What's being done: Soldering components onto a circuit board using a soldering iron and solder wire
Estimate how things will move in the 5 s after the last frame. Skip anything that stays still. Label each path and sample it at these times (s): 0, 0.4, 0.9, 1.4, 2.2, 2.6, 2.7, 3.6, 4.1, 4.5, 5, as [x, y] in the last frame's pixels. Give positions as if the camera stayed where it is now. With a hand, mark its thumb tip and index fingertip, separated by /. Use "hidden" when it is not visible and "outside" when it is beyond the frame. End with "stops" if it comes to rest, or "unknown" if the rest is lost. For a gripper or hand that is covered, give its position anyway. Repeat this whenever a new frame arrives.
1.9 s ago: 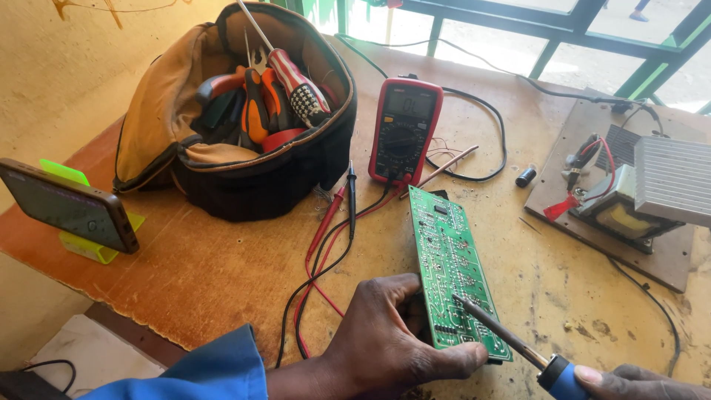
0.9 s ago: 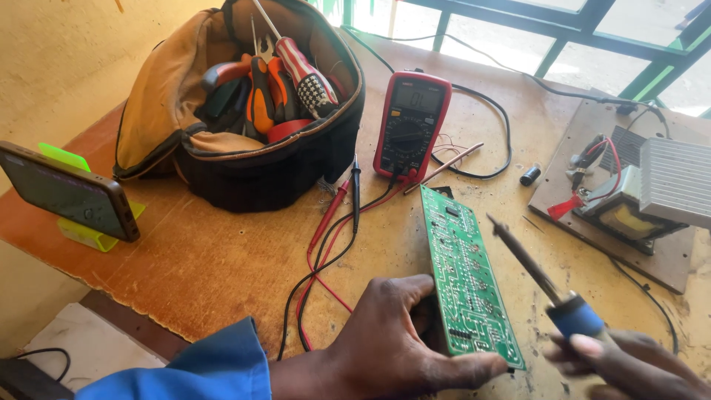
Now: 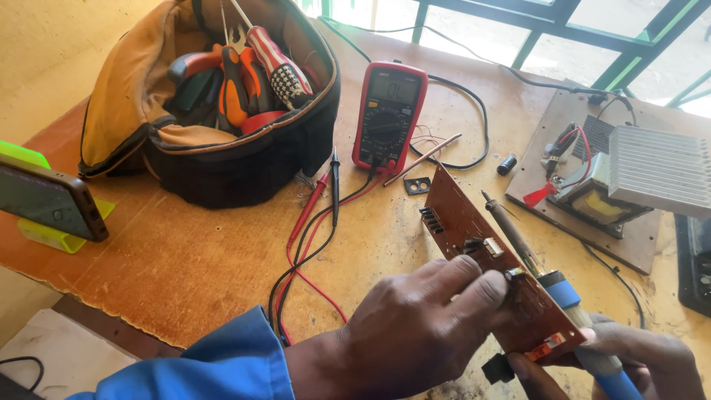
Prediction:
green and brown circuit board: [497, 264] [499, 267] [501, 263] [506, 265] [521, 291] [606, 271] outside [411, 282] stops
blue-handled soldering iron: [558, 292] [567, 285] [581, 281] [600, 283] [610, 289] [707, 291] [687, 284] [551, 238] [528, 251] [577, 237] outside
small black capacitor: hidden hidden hidden hidden hidden hidden hidden [466, 275] [481, 293] [526, 292] outside
left hand: [495, 302]/[501, 285] [496, 302]/[506, 287] [503, 294]/[496, 284] [511, 294]/[505, 286] [528, 319]/[498, 312] [522, 324]/[489, 330] [499, 331]/[467, 348] [459, 256]/[473, 302] [475, 268]/[472, 321] [495, 298]/[471, 338] [497, 302]/[477, 323]
right hand: [510, 360]/[588, 331] [533, 352]/[606, 321] [542, 345]/[616, 313] [553, 339]/[626, 321] [551, 335]/[643, 342] [627, 322]/[697, 346] [697, 310]/outside [516, 280]/[572, 258] [508, 325]/[558, 288] [533, 313]/[609, 279] outside

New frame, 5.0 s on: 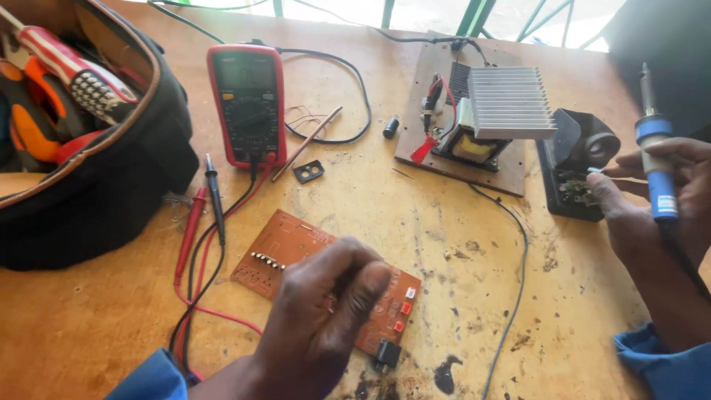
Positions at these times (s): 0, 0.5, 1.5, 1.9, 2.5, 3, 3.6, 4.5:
green and brown circuit board: [324, 280] [324, 280] [375, 253] [373, 257] [374, 245] [384, 197] [393, 191] [382, 203]
blue-handled soldering iron: [653, 131] [583, 152] [419, 200] [423, 206] [443, 198] [451, 197] [442, 203] [439, 196]
left hand: [383, 270]/[374, 294] [330, 249]/[310, 259] [366, 288]/[375, 278] [365, 312]/[357, 321] [358, 277]/[356, 281] [380, 255]/[371, 251] [372, 255]/[361, 265] [371, 258]/[355, 250]
right hand: [595, 172]/[646, 152] [599, 172]/[591, 184] [423, 322]/[442, 235] [425, 284]/[439, 232] [438, 281]/[462, 232] [403, 293]/[452, 248] [389, 313]/[443, 258] [413, 288]/[454, 238]

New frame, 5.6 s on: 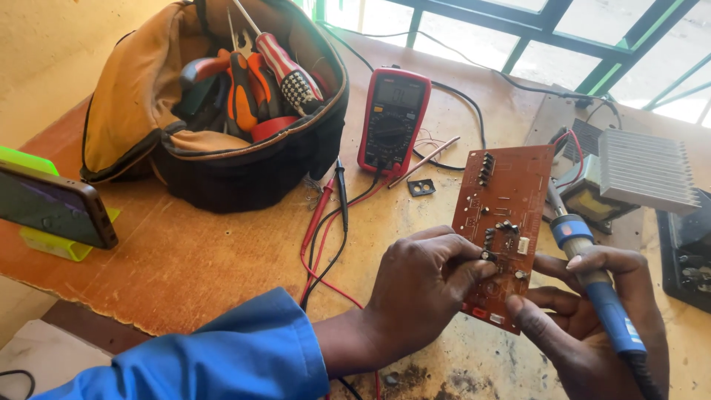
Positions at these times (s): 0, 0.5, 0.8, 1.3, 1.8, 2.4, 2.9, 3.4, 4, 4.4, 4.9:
green and brown circuit board: [500, 233] [497, 222] [504, 222] [492, 229] [493, 228] [570, 199] [514, 206] [472, 198] [483, 198] [478, 208] [450, 205]
blue-handled soldering iron: [571, 231] [576, 198] [576, 164] [564, 179] [567, 180] [674, 167] [620, 174] [602, 172] [592, 185] [569, 188] [535, 199]
left hand: [490, 264]/[488, 264] [483, 262]/[464, 274] [486, 257]/[465, 266] [484, 261]/[464, 262] [487, 265]/[464, 264] [493, 242]/[481, 262] [498, 246]/[490, 252] [476, 234]/[485, 229] [465, 245]/[487, 234] [455, 242]/[475, 235] [421, 181]/[411, 236]
right hand: [516, 308]/[577, 273] [511, 261]/[578, 235] [510, 210]/[556, 199] [508, 215]/[562, 197] [516, 211]/[577, 198] [584, 190]/[594, 193] [537, 195]/[609, 204] [490, 254]/[580, 221] [462, 269]/[569, 228] [463, 263]/[550, 227] [445, 269]/[516, 239]

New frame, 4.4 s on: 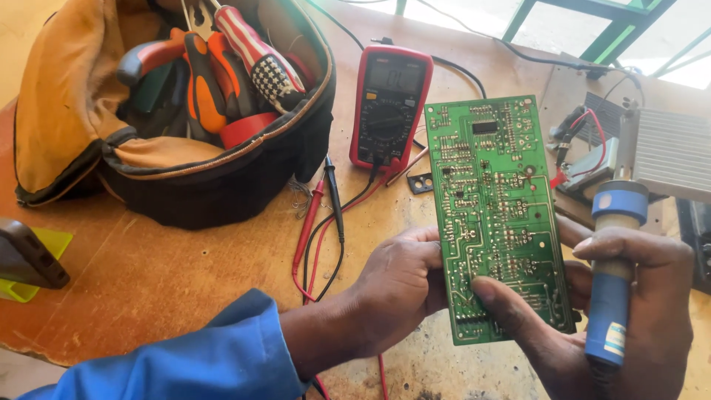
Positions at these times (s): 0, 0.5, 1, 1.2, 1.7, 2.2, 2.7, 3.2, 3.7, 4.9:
green and brown circuit board: [498, 220] [467, 220] [479, 222] [479, 227] [473, 239] [458, 265] stops
blue-handled soldering iron: [620, 202] [567, 207] [601, 194] [568, 200] [570, 202] [578, 202] [572, 201] [579, 203] [559, 214] [551, 217]
red multimeter probe: [310, 217] [310, 217] [310, 217] [310, 217] [310, 217] [315, 214] [320, 211] [330, 219] hidden [329, 228]
left hand: [468, 254]/[489, 244] [430, 194]/[419, 257] [443, 189]/[436, 249] [458, 199]/[485, 246] [461, 227]/[481, 237] [411, 181]/[380, 202] [311, 200]/[313, 207] [323, 206]/[332, 204] [376, 195]/[393, 198] [479, 269]/[472, 272]
right hand: [484, 290]/[593, 249] [459, 291]/[543, 254] [523, 251]/[582, 229] [509, 257]/[564, 237] [501, 262]/[554, 235] [507, 256]/[557, 235] [511, 246]/[555, 235] [513, 254]/[566, 244] [495, 274]/[547, 259] [498, 276]/[559, 256]

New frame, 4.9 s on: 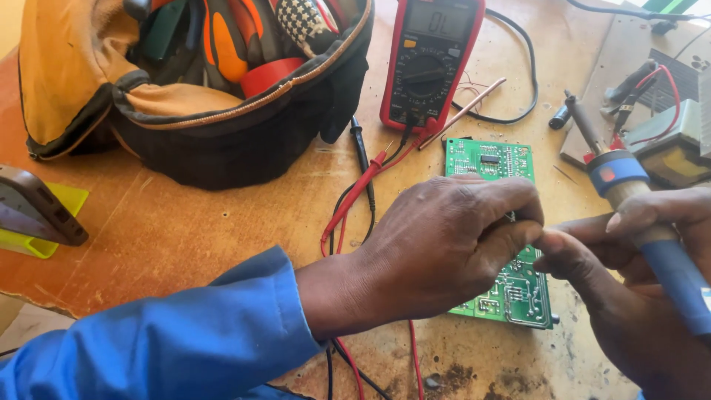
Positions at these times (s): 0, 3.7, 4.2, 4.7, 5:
blue-handled soldering iron: [618, 174] hidden hidden [633, 209] [602, 194]
thin piece of solder wire: [538, 236] [469, 235] [470, 232] [461, 214] [456, 203]
left hand: [535, 228]/[523, 232] [457, 227]/[449, 222] [456, 222]/[443, 219] [444, 166]/[413, 170] [413, 230]/[425, 219]

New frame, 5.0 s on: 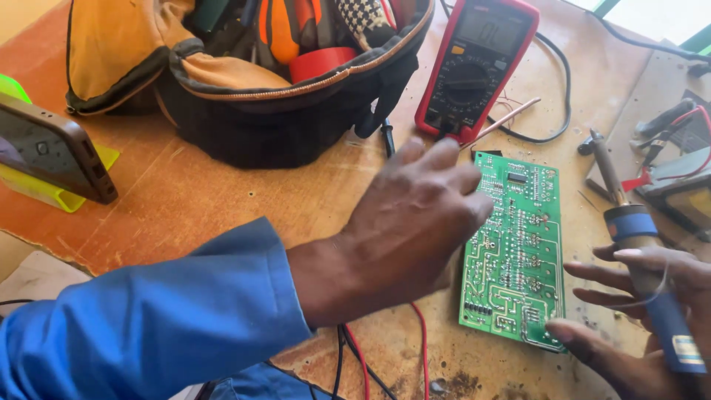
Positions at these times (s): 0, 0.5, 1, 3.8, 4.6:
green and brown circuit board: [513, 249] [537, 238] [557, 235] [583, 251] [576, 245]
blue-handled soldering iron: [631, 224] [629, 224] [650, 225] hidden hidden
thin piece of solder wire: [484, 216] [478, 198] stops
left hand: [441, 234]/[456, 225] [512, 252]/[502, 247] [520, 261]/[556, 254] [600, 341]/[573, 273] [596, 333]/[569, 272]
right hand: [553, 337]/[630, 252] [554, 328]/[628, 262] [559, 334]/[641, 262] unknown

